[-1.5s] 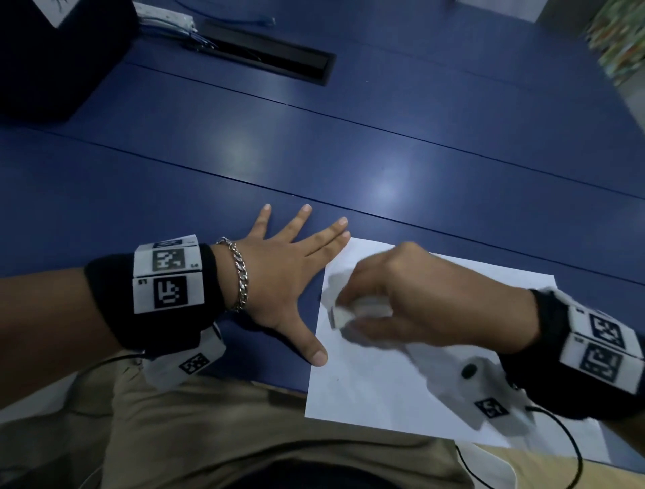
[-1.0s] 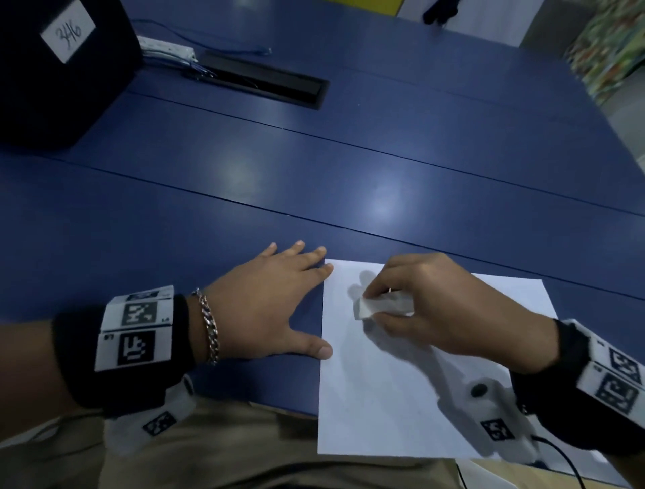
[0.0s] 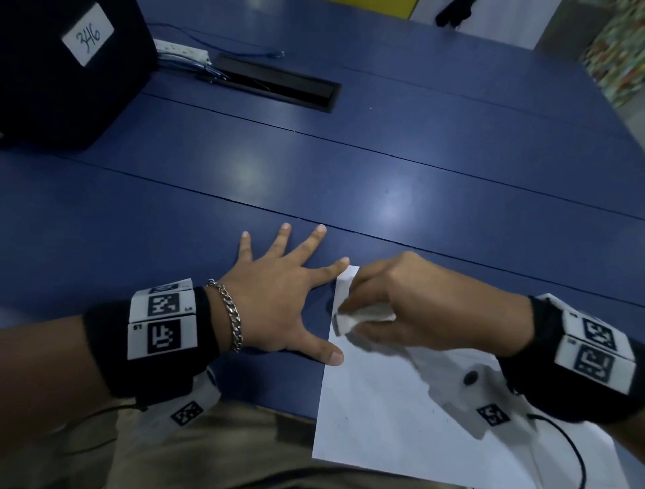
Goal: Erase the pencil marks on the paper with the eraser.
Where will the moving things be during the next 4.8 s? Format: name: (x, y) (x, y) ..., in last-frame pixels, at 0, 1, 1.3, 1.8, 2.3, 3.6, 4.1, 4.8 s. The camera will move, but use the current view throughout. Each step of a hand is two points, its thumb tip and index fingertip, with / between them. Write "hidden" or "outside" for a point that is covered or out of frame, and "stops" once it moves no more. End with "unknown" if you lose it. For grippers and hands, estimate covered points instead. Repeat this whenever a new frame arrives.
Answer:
white eraser: (361, 318) (488, 300) (504, 318) (400, 357) (468, 268) (441, 259) (479, 221) (391, 345)
white sheet of paper with pencil marks: (459, 378) (445, 370) (444, 343) (339, 321) (313, 327) (309, 327) (309, 327) (306, 319)
left hand: (343, 364)/(348, 255) (332, 322)/(341, 224) (388, 361)/(390, 280) (388, 289)/(374, 210) (401, 318)/(421, 234) (400, 328)/(416, 239) (402, 329)/(414, 240) (329, 241)/(359, 223)
right hand: (361, 334)/(350, 324) (476, 318)/(465, 301) (488, 330)/(484, 315) (390, 372)/(388, 354) (456, 274)/(449, 264) (439, 265)/(431, 265) (471, 226)/(468, 219) (399, 349)/(390, 345)

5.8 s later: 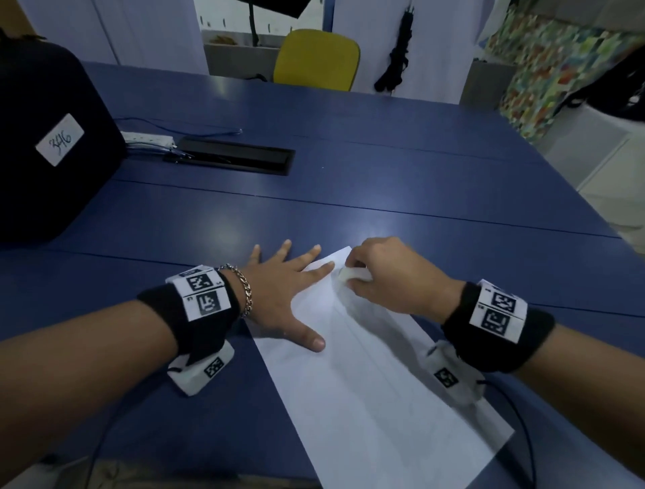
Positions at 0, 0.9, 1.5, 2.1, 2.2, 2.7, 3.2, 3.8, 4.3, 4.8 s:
white eraser: (355, 274) (345, 306) (354, 278) (356, 279) (366, 261) (381, 320) (364, 305) (371, 291) (345, 325) (368, 298)
white sheet of paper with pencil marks: (368, 368) (367, 375) (367, 375) (367, 375) (367, 375) (322, 385) stops
left hand: (324, 347)/(331, 263) (321, 351)/(331, 263) (321, 353)/(332, 264) (320, 354)/(332, 265) (318, 355)/(332, 265) (300, 341)/(338, 260) (336, 360)/(353, 270) stops
right hand: (350, 281)/(353, 278) (340, 319)/(338, 313) (354, 290)/(354, 290) (354, 288)/(354, 286) (363, 270)/(363, 266) (372, 323)/(379, 327) (360, 311)/(368, 308) (369, 295)/(376, 293) (342, 333)/(347, 333) (364, 303)/(373, 304)

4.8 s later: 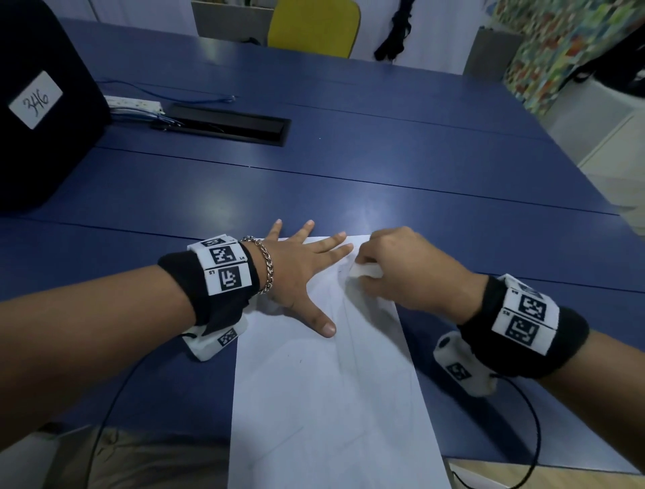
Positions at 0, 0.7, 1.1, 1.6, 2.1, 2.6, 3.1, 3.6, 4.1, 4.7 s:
white eraser: (366, 270) (394, 263) (379, 268) (381, 253) (379, 257) (391, 255) (358, 282) (344, 271) (342, 292) (380, 272)
white sheet of paper with pencil marks: (324, 356) (324, 356) (324, 356) (324, 356) (324, 356) (324, 356) (324, 356) (324, 356) (324, 356) (306, 353)
left hand: (332, 335)/(349, 245) (300, 330)/(308, 240) (313, 351)/(315, 254) (358, 318)/(360, 238) (358, 327)/(360, 237) (357, 326)/(359, 235) (308, 364)/(314, 255) (302, 377)/(316, 259) (302, 378)/(315, 258) (290, 373)/(315, 258)
right hand: (361, 276)/(371, 276) (389, 269)/(387, 265) (374, 273)/(367, 270) (377, 257)/(376, 251) (375, 262)/(377, 264) (383, 259)/(383, 258) (353, 290)/(341, 279) (340, 282)/(330, 273) (344, 302)/(328, 292) (377, 282)/(370, 277)

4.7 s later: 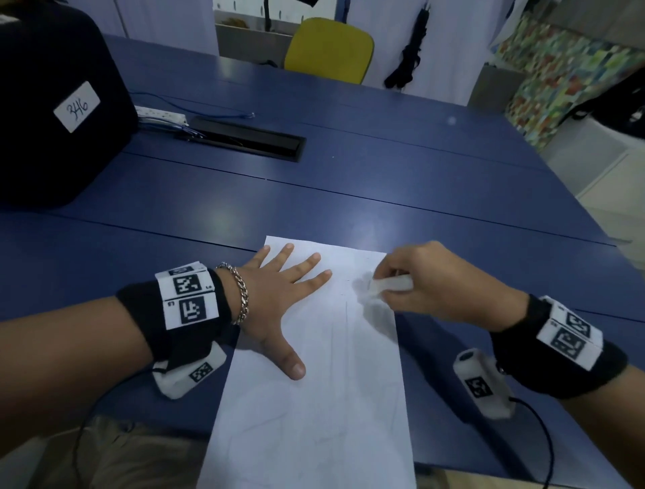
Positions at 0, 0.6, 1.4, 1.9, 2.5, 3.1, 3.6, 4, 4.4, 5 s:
white eraser: (390, 284) (365, 283) (356, 300) (396, 262) (399, 283) (354, 296) (344, 337) (343, 341) (404, 315) (365, 314)
white sheet of paper with pencil marks: (317, 358) (313, 345) (321, 344) stops
left hand: (300, 377)/(327, 268) (337, 362)/(343, 265) (336, 365)/(337, 262) (342, 347)/(335, 242) (299, 361)/(328, 271) (299, 370)/(333, 273) (299, 371)/(331, 273) (298, 372)/(332, 274) (327, 356)/(336, 264) (337, 379)/(339, 274)
right hand: (386, 294)/(380, 289) (365, 291)/(353, 282) (356, 310)/(346, 303) (386, 271)/(379, 255) (392, 292)/(384, 273) (352, 305)/(337, 292) (343, 348)/(330, 348) (340, 345)/(328, 348) (394, 325)/(382, 307) (356, 322)/(369, 319)

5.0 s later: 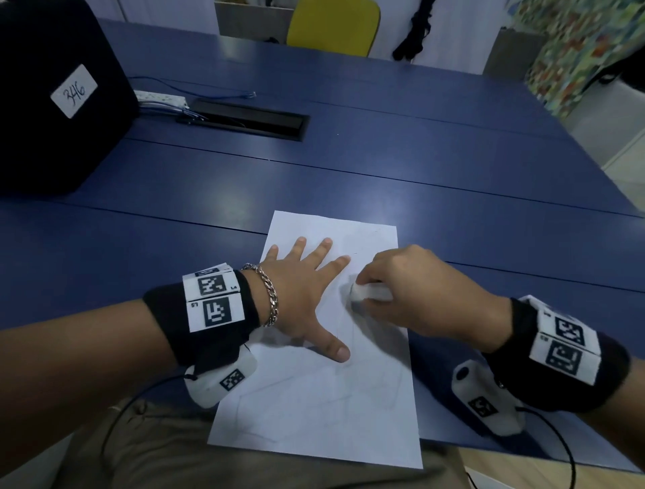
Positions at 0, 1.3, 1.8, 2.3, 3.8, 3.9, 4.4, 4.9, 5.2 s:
white eraser: (371, 292) (371, 294) (371, 312) (454, 211) (359, 315) (357, 343) (377, 306) (373, 329) (365, 347)
left hand: (344, 358)/(345, 253) (347, 359)/(345, 253) (345, 359)/(345, 253) (317, 335)/(328, 219) (321, 381)/(338, 272) (320, 382)/(337, 273) (325, 382)/(348, 281) (327, 382)/(353, 280) (325, 382)/(354, 281)
right hand: (362, 301)/(376, 298) (365, 304)/(360, 294) (370, 318)/(359, 310) (457, 205)/(456, 211) (357, 329)/(354, 319) (348, 360)/(347, 348) (375, 320)/(365, 306) (379, 336)/(380, 334) (367, 358)/(366, 349)

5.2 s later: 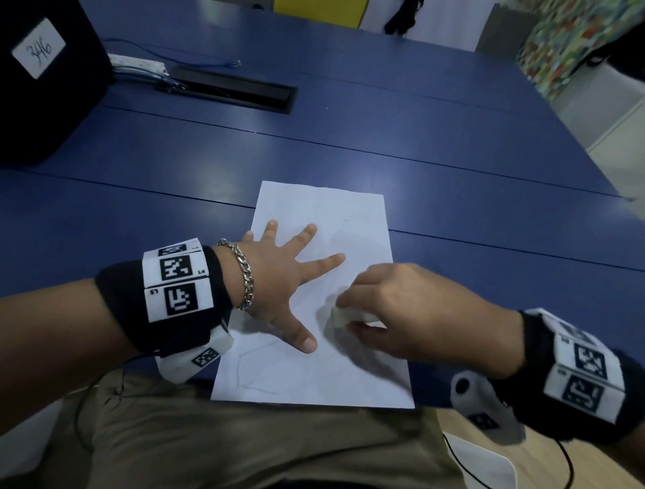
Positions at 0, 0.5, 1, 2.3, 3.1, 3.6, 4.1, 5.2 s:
white eraser: (352, 316) (450, 312) (416, 361) (380, 295) (401, 271) (389, 269) (404, 255) (364, 306)
white sheet of paper with pencil marks: (317, 286) (317, 286) (315, 300) (305, 310) (305, 310) (305, 310) (303, 305) (288, 290)
left hand: (313, 350)/(342, 254) (284, 294)/(338, 237) (310, 343)/(343, 256) (348, 358)/(361, 252) (374, 338)/(362, 238) (374, 340)/(361, 236) (355, 342)/(362, 238) (342, 356)/(348, 245)
right hand: (354, 326)/(353, 318) (444, 329)/(441, 294) (405, 373)/(396, 343) (369, 301)/(373, 298) (394, 279)/(391, 273) (382, 276)/(386, 275) (396, 259)/(392, 260) (366, 321)/(352, 310)

